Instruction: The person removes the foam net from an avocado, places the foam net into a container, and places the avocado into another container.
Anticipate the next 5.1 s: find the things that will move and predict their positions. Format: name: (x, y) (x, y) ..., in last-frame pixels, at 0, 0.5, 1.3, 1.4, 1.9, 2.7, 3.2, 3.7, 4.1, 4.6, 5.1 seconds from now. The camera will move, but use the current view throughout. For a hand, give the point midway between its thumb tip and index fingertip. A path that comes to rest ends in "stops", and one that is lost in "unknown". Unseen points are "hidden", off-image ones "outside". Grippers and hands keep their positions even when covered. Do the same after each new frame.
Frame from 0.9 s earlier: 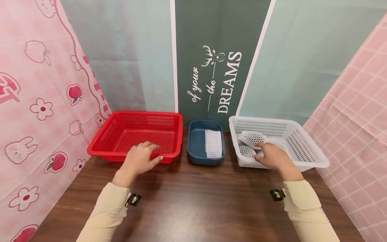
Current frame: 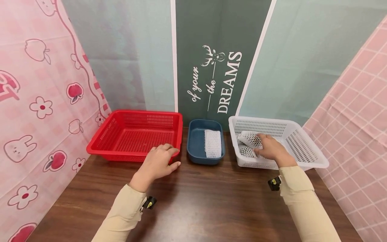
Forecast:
dark green avocado: (253, 139) (253, 139) (253, 139) (253, 138) (251, 137) (250, 137) (252, 133) (250, 132) (248, 134) (242, 141) (234, 150)
white foam net: (252, 139) (252, 139) (252, 139) (252, 138) (250, 137) (249, 137) (251, 133) (248, 131) (247, 134) (241, 141) (232, 151)
left hand: (181, 159) (190, 164) (205, 173) (206, 173) (213, 176) (209, 177) (206, 175) (203, 169) (197, 172) (191, 174) (181, 177)
right hand: (261, 143) (261, 141) (260, 139) (260, 139) (256, 137) (254, 139) (257, 134) (254, 132) (252, 135) (247, 142) (236, 152)

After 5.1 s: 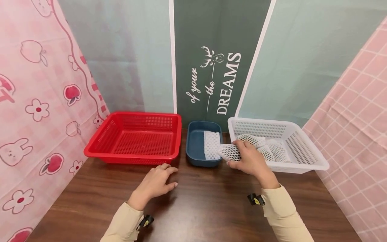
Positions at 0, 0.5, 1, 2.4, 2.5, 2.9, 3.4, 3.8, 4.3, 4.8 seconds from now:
dark green avocado: (233, 153) (220, 161) (210, 168) (203, 179) (202, 180) (201, 183) (201, 186) (201, 186) (202, 186) (204, 184)
white foam net: (232, 153) (219, 161) (209, 168) (201, 179) (201, 180) (200, 183) (201, 186) (201, 186) (202, 186) (204, 184)
left hand: (179, 179) (170, 181) (163, 182) (159, 179) (159, 179) (166, 182) (180, 187) (184, 188) (187, 187) (192, 185)
right hand: (236, 154) (223, 163) (213, 171) (206, 173) (206, 174) (206, 177) (210, 182) (215, 187) (219, 188) (221, 185)

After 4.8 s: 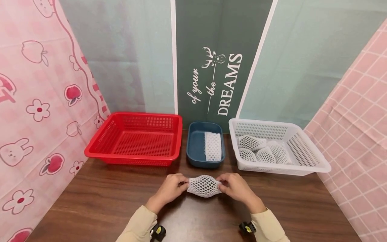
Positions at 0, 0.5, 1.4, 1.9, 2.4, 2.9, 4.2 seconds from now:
dark green avocado: (204, 186) (205, 186) (204, 187) (200, 185) (197, 185) stops

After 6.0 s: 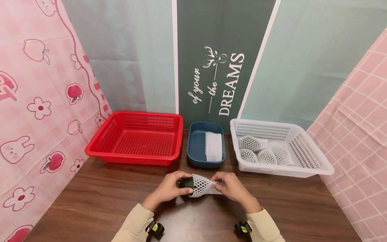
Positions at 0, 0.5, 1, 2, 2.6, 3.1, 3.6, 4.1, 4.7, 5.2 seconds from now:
dark green avocado: (193, 185) (187, 181) (178, 180) (166, 179) (158, 177) (153, 178) (154, 178) (154, 176) (153, 156) (154, 147)
white foam net: (204, 186) (210, 182) (218, 183) (213, 164) (208, 146) (198, 148) stops
left hand: (195, 186) (190, 182) (179, 181) (167, 180) (159, 178) (154, 179) (156, 180) (155, 176) (153, 158) (156, 148)
right hand: (217, 186) (223, 183) (232, 183) (226, 165) (218, 147) (210, 145) (212, 148) (207, 149) (196, 151) (193, 151)

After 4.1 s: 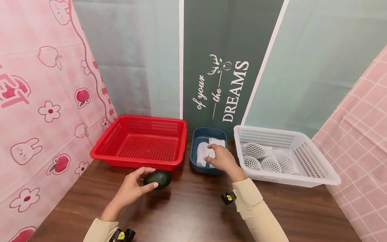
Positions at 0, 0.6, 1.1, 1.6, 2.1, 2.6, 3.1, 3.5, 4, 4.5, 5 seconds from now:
dark green avocado: (158, 179) (157, 160) (158, 151) (145, 152) stops
left hand: (158, 180) (157, 162) (160, 152) (161, 152) (168, 160) (178, 161) (185, 165) (188, 168) (196, 173) (200, 180) (202, 184)
right hand: (210, 154) (199, 156) (197, 156) (196, 158) (205, 156) (215, 159) (226, 158) (232, 157) (240, 158) (247, 158) (252, 159)

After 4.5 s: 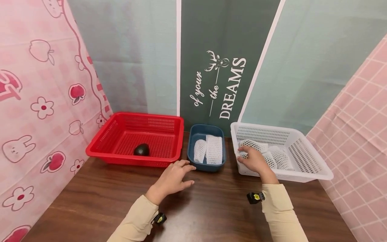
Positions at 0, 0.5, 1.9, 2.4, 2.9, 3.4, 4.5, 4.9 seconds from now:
avocado in white foam net: (250, 160) (250, 160) (247, 159) (248, 156) (249, 155) (249, 155) (244, 149) (236, 151)
left hand: (198, 177) (200, 181) (201, 183) (201, 179) (201, 177) (200, 177) (191, 178) (187, 179)
right hand: (243, 155) (249, 156) (246, 158) (248, 157) (250, 153) (253, 154) (253, 150) (246, 154)

